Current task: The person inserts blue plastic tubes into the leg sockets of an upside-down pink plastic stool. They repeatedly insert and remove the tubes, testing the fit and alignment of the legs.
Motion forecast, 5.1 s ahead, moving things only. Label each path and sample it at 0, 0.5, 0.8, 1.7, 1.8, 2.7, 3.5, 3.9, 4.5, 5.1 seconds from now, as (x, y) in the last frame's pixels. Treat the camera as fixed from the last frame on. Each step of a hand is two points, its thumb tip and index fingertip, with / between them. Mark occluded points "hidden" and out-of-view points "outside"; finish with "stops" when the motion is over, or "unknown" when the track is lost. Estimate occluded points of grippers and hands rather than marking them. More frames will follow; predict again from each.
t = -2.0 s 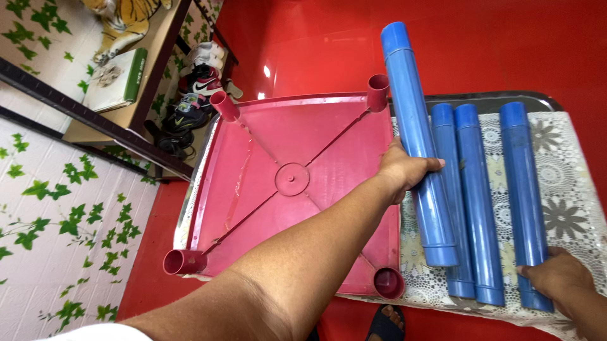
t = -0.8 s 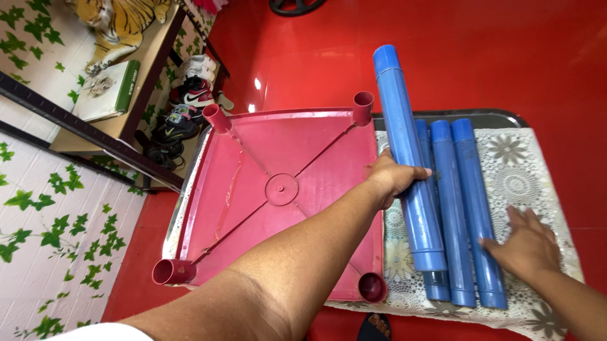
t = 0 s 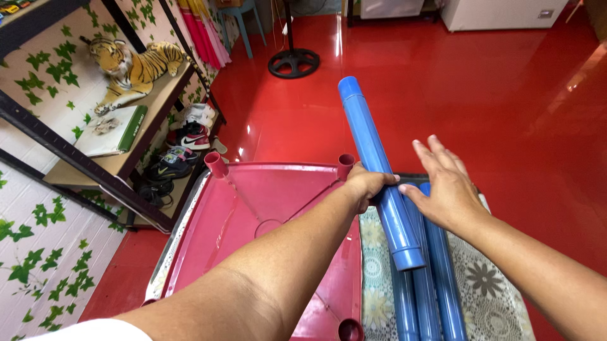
blue plastic tube: (378, 172) (364, 113) (377, 85) (358, 67) (357, 73) (357, 91) (348, 97) (345, 96) (345, 96) (357, 87)
left hand: (397, 177)/(381, 168) (385, 106)/(380, 118) (377, 80)/(371, 95) (363, 99)/(358, 82) (364, 103)/(360, 86) (363, 117)/(358, 104) (357, 101)/(350, 79) (358, 103)/(340, 87) (355, 101)/(344, 82) (360, 136)/(331, 102)
right hand: (403, 190)/(421, 141) (380, 164)/(395, 116) (410, 96)/(419, 68) (359, 15)/outside (356, 22)/outside (351, 51)/(364, 24) (353, 53)/(359, 35) (346, 57)/(367, 35) (349, 61)/(356, 43) (380, 113)/(398, 94)

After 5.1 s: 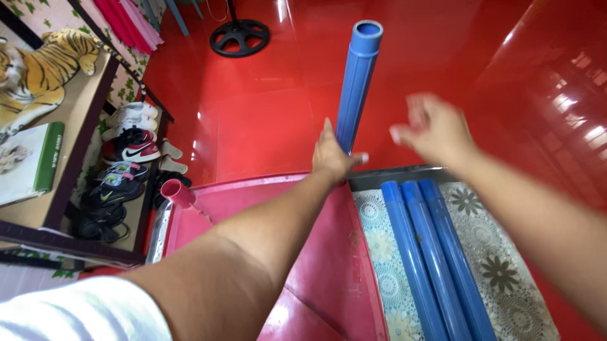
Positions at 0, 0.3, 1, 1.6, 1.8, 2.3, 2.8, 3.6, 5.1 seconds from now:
blue plastic tube: (355, 95) (343, 134) stops
blue plastic tube: (414, 267) (414, 267) (425, 278) outside outside (483, 148) (173, 146) (58, 122) (84, 132)
left hand: (367, 158)/(322, 115) (356, 232)/(325, 188) (371, 252)/(339, 219) (389, 210)/(377, 221) (403, 206)/(406, 218) (327, 203)/(337, 198) (186, 230)/(209, 236) (122, 165)/(100, 142) (145, 173)/(125, 155)
right hand: (395, 134)/(413, 105) (429, 298)/(444, 282) (424, 337)/(449, 328) (570, 338)/(587, 326) outside unknown

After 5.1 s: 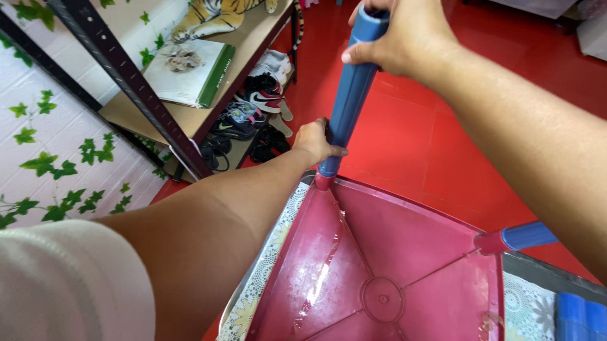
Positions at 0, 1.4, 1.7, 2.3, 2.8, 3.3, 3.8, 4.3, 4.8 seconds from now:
blue plastic tube: (349, 99) (347, 109) (340, 114) (344, 105) (329, 110) stops
blue plastic tube: (572, 319) (572, 319) (572, 319) (572, 319) (572, 319) (572, 319) (572, 319) outside outside
left hand: (344, 153)/(328, 126) (356, 132)/(339, 103) (344, 125)/(338, 99) (351, 134)/(326, 94) (381, 231)/(360, 163) outside/(505, 251) outside outside outside
right hand: (350, 57)/(361, 26) (338, 76)/(374, 47) (338, 81)/(364, 43) (353, 157)/(408, 68) (428, 257)/(494, 177) outside outside outside outside

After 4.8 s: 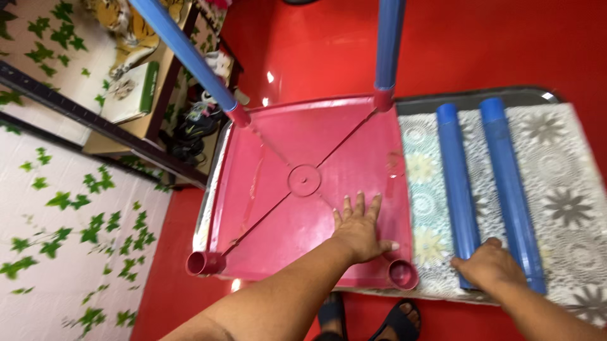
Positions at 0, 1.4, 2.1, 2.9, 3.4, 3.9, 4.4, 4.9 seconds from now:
blue plastic tube: (459, 194) (448, 308) outside outside outside outside outside (421, 294)
left hand: (398, 250)/(378, 193) (451, 321)/(477, 241) outside/(458, 302) outside/(436, 295) outside/(436, 284) outside/(430, 294) outside/(467, 312) (442, 313)/(409, 247)
right hand: (452, 261)/(492, 250) (547, 337)/outside outside outside/(402, 307) (376, 331)/(441, 289) outside/(469, 308) outside/(464, 323) outside/(565, 286)

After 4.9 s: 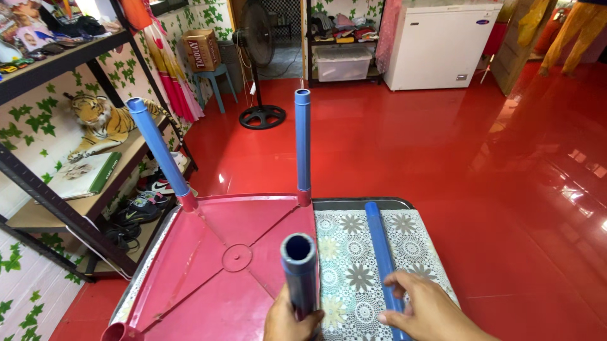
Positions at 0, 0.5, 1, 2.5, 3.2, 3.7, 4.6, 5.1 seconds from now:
blue plastic tube: (385, 265) (385, 265) (400, 265) (352, 190) (124, 199) (52, 247) (27, 290) (28, 296)
left hand: (322, 313)/(305, 270) (324, 312)/(306, 284) (334, 316)/(313, 294) (294, 222)/(290, 202) (121, 245)/(100, 215) (46, 287)/(43, 252) (43, 317)/(26, 299) (39, 307)/(39, 279)
right hand: (379, 320)/(386, 288) outside/(417, 321) outside/(402, 328) (349, 143)/(357, 125) outside/(19, 116) outside outside outside

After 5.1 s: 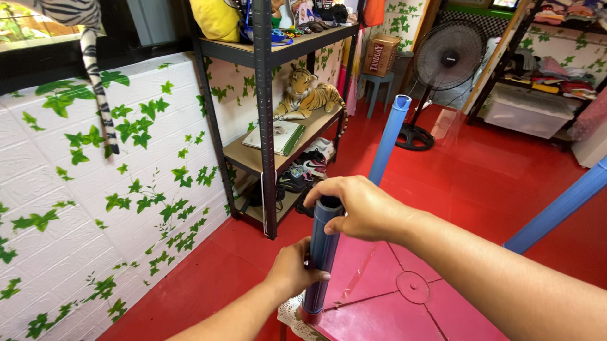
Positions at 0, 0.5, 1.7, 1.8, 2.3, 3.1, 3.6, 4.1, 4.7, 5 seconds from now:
blue plastic tube: (321, 260) (315, 261) (336, 284) stops
left hand: (329, 278)/(323, 246) (329, 281)/(311, 252) outside/(359, 301) outside/(412, 313) outside outside outside outside outside outside
right hand: (329, 233)/(310, 203) (311, 229)/(331, 201) outside outside outside outside outside outside outside outside

